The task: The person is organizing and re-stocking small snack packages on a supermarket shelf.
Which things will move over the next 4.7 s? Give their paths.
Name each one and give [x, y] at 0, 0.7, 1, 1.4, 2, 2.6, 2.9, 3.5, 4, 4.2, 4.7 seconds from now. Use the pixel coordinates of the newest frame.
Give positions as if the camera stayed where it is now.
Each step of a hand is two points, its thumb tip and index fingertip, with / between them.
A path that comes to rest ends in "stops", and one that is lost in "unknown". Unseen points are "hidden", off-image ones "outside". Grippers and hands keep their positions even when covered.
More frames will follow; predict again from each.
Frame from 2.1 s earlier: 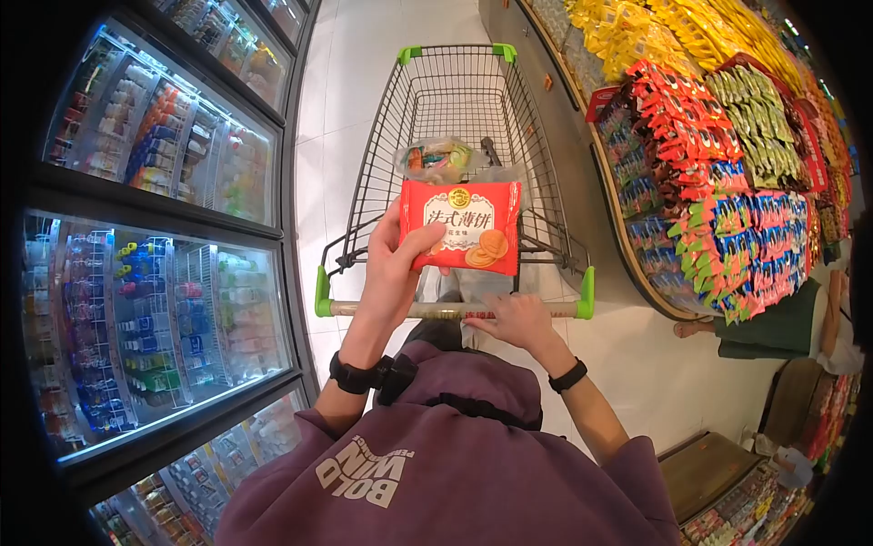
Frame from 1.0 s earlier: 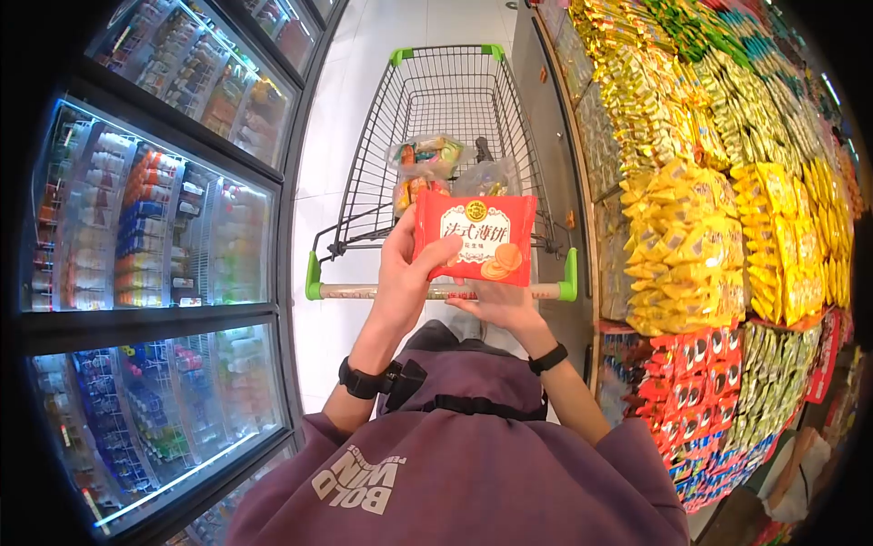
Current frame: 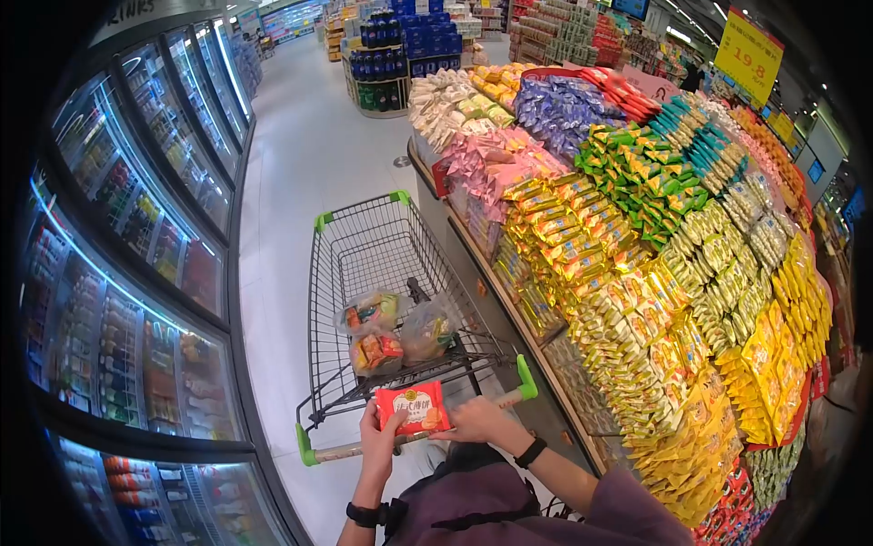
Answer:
red wafer snack packet: [413, 409] [399, 247] [403, 194] [416, 141] [427, 120] [429, 123] [427, 126] [430, 126] [426, 135] [423, 133] [442, 129]
wire shopping cart with green corners: [389, 314] [378, 250] [380, 221] [371, 213] stops
left hand: [403, 410]/[393, 401] [388, 244]/[382, 236] [391, 187]/[388, 181] [406, 134]/[406, 131] [418, 119]/[418, 116] [416, 131]/[416, 122] [421, 127]/[422, 124] [425, 128]/[425, 124] [431, 125]/[438, 124] [430, 125]/[438, 122] [419, 114]/[433, 125]
right hand: [435, 442]/[461, 418] [383, 315]/[398, 308] [381, 280]/[401, 281] [378, 250]/[395, 253] [451, 116]/[443, 120] [428, 131]/[436, 117] [436, 137]/[435, 113] [432, 128]/[443, 121] [416, 139]/[425, 136] [410, 141]/[420, 136] [440, 139]/[446, 127]

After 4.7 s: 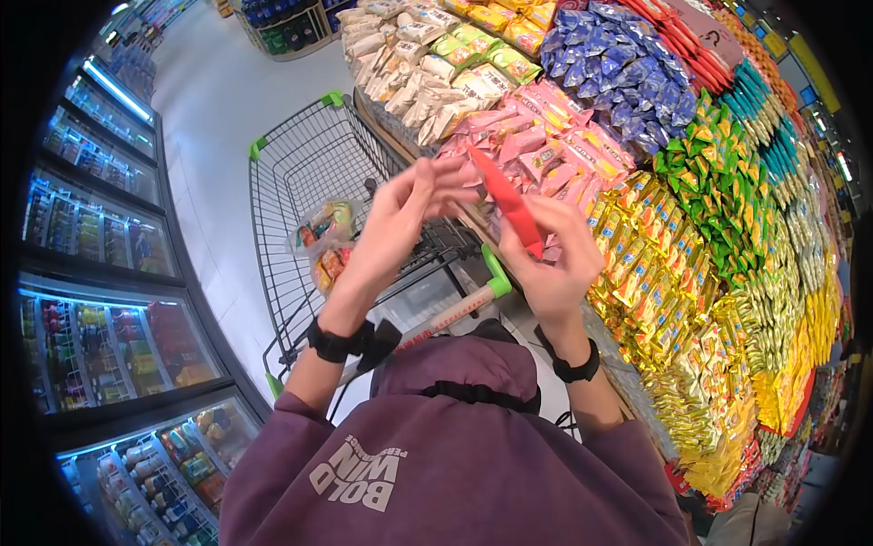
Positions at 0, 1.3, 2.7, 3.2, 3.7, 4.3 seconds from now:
red wafer snack packet: [506, 202] [695, 28] hidden hidden hidden hidden
left hand: [439, 164]/[464, 166] [676, 17]/[662, 8] unknown
right hand: [505, 224]/[522, 204] [693, 42]/[698, 22] unknown

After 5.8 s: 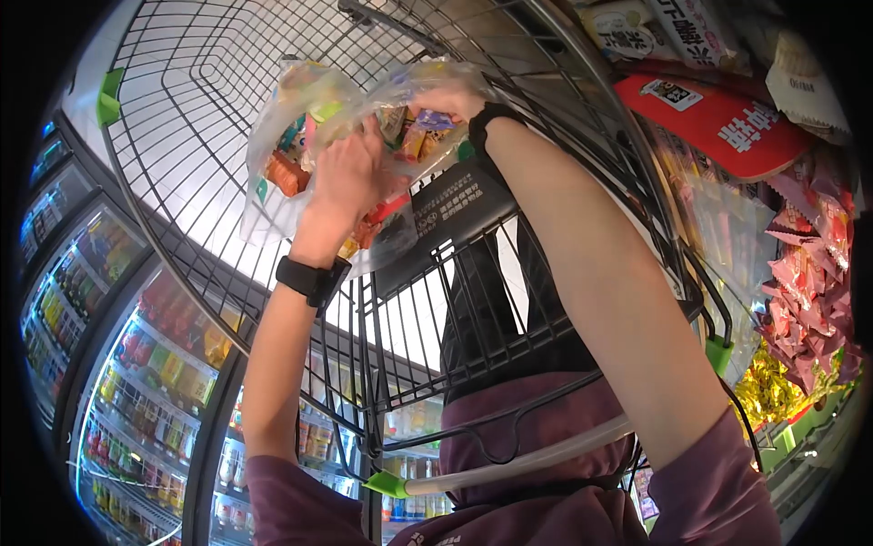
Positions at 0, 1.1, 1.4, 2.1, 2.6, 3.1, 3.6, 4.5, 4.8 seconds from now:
blue sachima snack packet: [434, 119] outside [765, 526] [803, 465] [811, 451] [801, 462] [809, 463] [809, 452] [810, 449]
left hand: [396, 178]/[367, 113] outside unknown
right hand: [400, 112]/[413, 107] [708, 533]/[747, 530] [760, 507]/[781, 513] [791, 469]/[814, 452] [798, 455]/[813, 443] [796, 441]/[815, 438] [798, 469]/[815, 462] [802, 458]/[815, 439] [809, 449]/[816, 430]

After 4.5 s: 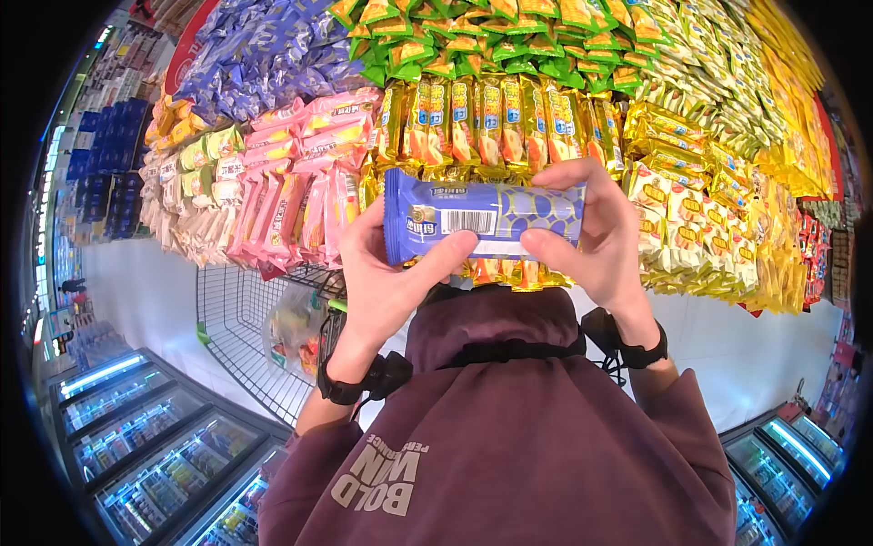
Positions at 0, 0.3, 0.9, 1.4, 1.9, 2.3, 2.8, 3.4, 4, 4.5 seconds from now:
blue sachima snack packet: [484, 221] [474, 220] [463, 246] [466, 277] [462, 262] [452, 270] [466, 239] [457, 243] [446, 229] [369, 228]
left hand: [466, 239]/[446, 207] [444, 224]/[436, 186] [443, 274]/[425, 220] [439, 294]/[435, 262] [434, 277]/[436, 230] [476, 283]/[457, 231] [431, 260]/[435, 212] [419, 242]/[429, 249] [409, 259]/[427, 204] [371, 252]/[345, 205]
right hand: [518, 239]/[537, 181] [517, 213]/[528, 179] [509, 262]/[513, 212] [501, 295]/[486, 245] [511, 260]/[481, 221] [505, 251]/[484, 209] [502, 281]/[533, 190] [499, 278]/[498, 222] [468, 259]/[475, 190] [426, 224]/[385, 184]

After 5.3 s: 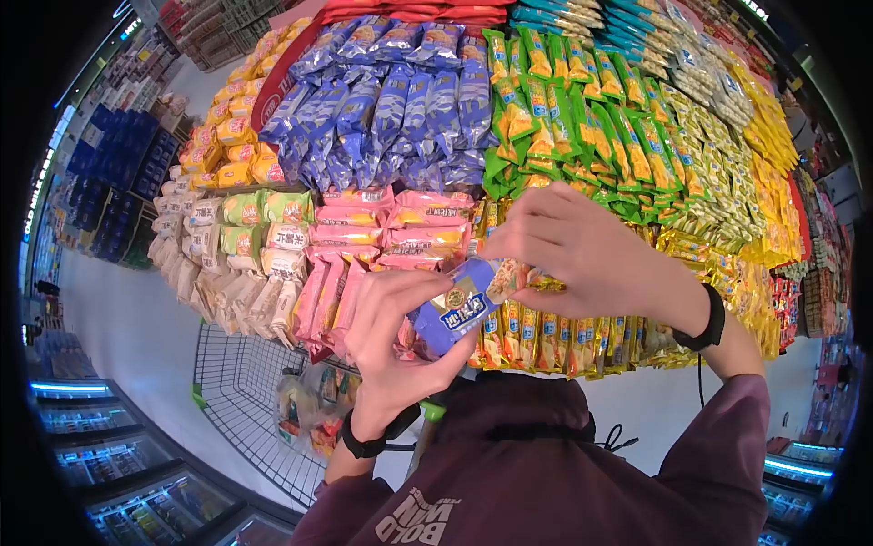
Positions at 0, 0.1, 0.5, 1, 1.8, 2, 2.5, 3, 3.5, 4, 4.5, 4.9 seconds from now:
blue sachima snack packet: [468, 300] [476, 293] [514, 55] [478, 51] [502, 46] [483, 45] [481, 48] [471, 45] [469, 46] [468, 47] [480, 52] [477, 48]
left hand: [463, 322]/[445, 283] [476, 319]/[460, 277] [472, 191]/[461, 127] [470, 114]/[458, 68] [473, 77]/[464, 49] [490, 94]/[475, 62] [462, 74]/[450, 44] [455, 81]/[439, 52] [404, 67]/[407, 31] [456, 68]/[470, 43] [473, 62]/[477, 52] [428, 60]/[429, 42]
right hand: [523, 298]/[495, 255] [534, 280]/[508, 240] [538, 35]/[514, 17] [491, 38]/[462, 34] [468, 40]/[505, 42] [457, 37]/[492, 48] [477, 76]/[463, 30] [458, 78]/[460, 26] [416, 76]/[413, 29] [482, 18]/[472, 15] [474, 28]/[475, 26] [422, 31]/[424, 27]

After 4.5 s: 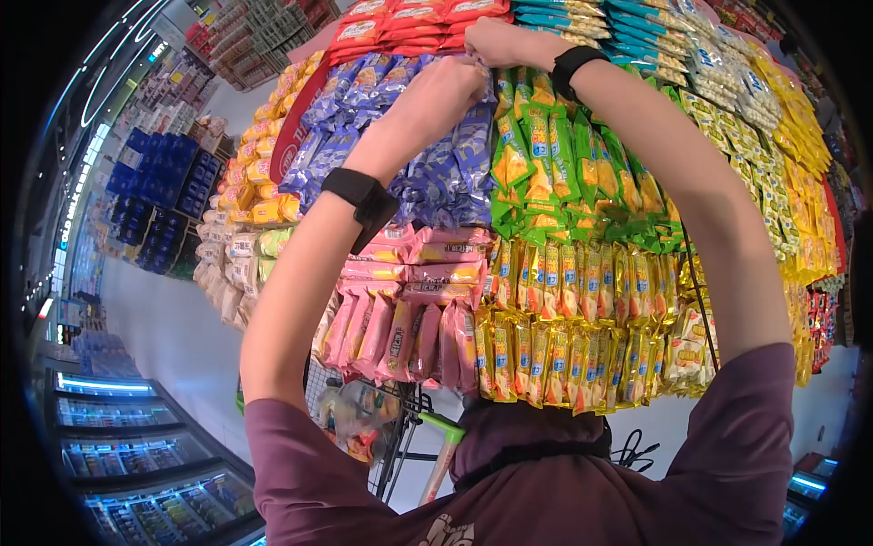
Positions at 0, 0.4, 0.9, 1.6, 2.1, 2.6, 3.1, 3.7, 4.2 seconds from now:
clear plastic bag of mixed snacks: [377, 405] [377, 405] [377, 405] [377, 405] [377, 405] [377, 405] [377, 405] [363, 406] [396, 388]
left hand: [470, 100]/[473, 88] [424, 106]/[421, 87] [418, 110]/[420, 101] [381, 102]/[385, 91] unknown
right hand: [479, 54]/[479, 52] [421, 69]/[424, 63] [425, 86]/[426, 71] [394, 93]/[398, 81] unknown

